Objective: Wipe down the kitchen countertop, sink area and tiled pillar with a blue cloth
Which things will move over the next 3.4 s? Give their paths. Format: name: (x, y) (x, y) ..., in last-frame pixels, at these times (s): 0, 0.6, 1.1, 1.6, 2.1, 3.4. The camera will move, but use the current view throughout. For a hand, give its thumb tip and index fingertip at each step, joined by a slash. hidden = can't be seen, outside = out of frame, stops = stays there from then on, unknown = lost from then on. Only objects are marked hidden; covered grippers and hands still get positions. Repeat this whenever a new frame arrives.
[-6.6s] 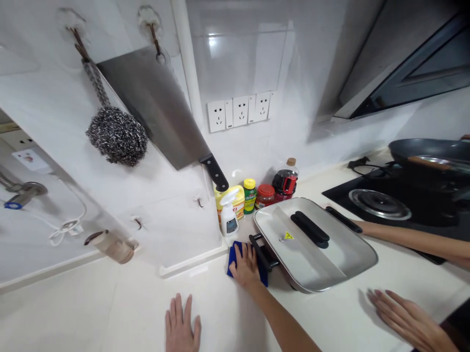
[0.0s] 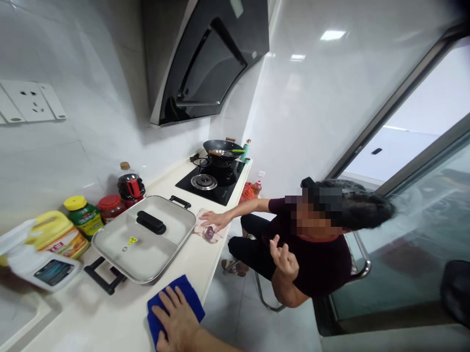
blue cleaning cloth: (175, 312) outside outside outside outside outside
right hand: (156, 343)/(151, 307) outside/(139, 337) outside outside outside outside

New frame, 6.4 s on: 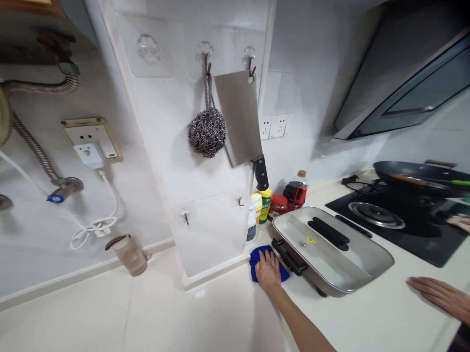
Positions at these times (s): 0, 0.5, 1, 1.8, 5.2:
blue cleaning cloth: (268, 265) (266, 264) outside outside outside
right hand: (259, 264)/(261, 252) (257, 264)/(260, 252) outside/(232, 333) outside outside

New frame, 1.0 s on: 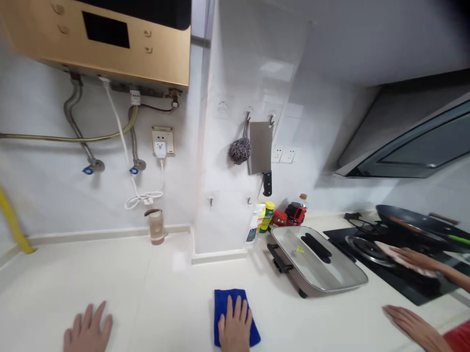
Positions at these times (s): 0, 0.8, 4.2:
blue cleaning cloth: (235, 317) (229, 335) outside
left hand: (106, 320)/(101, 303) outside/(236, 323) outside/(233, 351)
right hand: (222, 316)/(224, 300) (270, 349)/(265, 331) outside/(268, 341)

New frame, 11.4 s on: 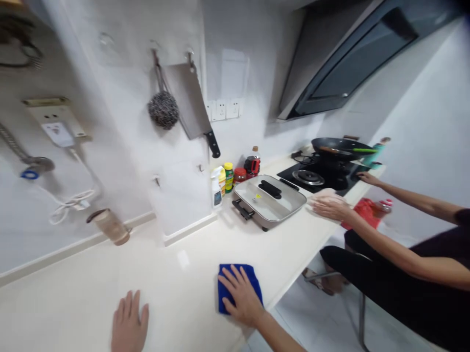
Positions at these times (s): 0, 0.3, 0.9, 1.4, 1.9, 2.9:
blue cleaning cloth: (239, 288) (275, 263) (270, 268) (240, 259) (233, 227) (228, 218)
left hand: (144, 309)/(137, 294) (146, 306)/(137, 293) (143, 309)/(135, 300) (136, 318)/(120, 316) (137, 318)/(120, 316) unknown
right hand: (226, 304)/(219, 279) (261, 267)/(257, 250) (257, 272)/(255, 253) (234, 270)/(223, 253) (223, 232)/(220, 224) (224, 222)/(223, 211)

